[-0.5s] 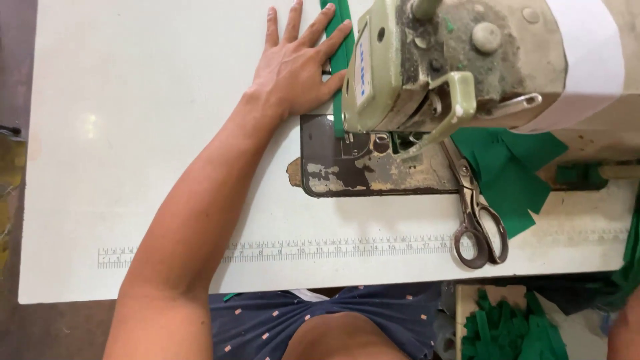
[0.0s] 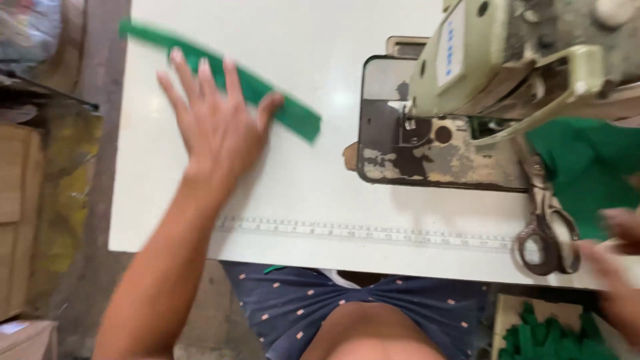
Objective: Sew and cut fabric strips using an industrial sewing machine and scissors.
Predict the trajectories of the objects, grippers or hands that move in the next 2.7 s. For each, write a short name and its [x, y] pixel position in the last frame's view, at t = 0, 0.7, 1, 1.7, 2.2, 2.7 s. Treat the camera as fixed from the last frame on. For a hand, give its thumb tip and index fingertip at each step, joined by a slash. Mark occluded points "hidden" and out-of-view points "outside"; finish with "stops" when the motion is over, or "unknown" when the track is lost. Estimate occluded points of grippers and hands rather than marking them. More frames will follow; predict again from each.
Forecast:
long green fabric strip: [228, 77] [272, 235] [284, 234] [274, 221] [200, 135] [200, 135]
large metal scissors: [541, 202] [469, 327] [421, 309] [475, 290] [531, 177] [525, 179]
left hand: [280, 88]/[228, 55] [374, 259]/[308, 201] [375, 253]/[318, 205] [359, 242]/[308, 185] [399, 137]/[391, 115] [476, 74]/[477, 49]
right hand: [544, 247]/[572, 213] outside/[504, 338] outside/[441, 322] outside/[490, 295] [515, 225]/[529, 178] [482, 253]/[490, 223]

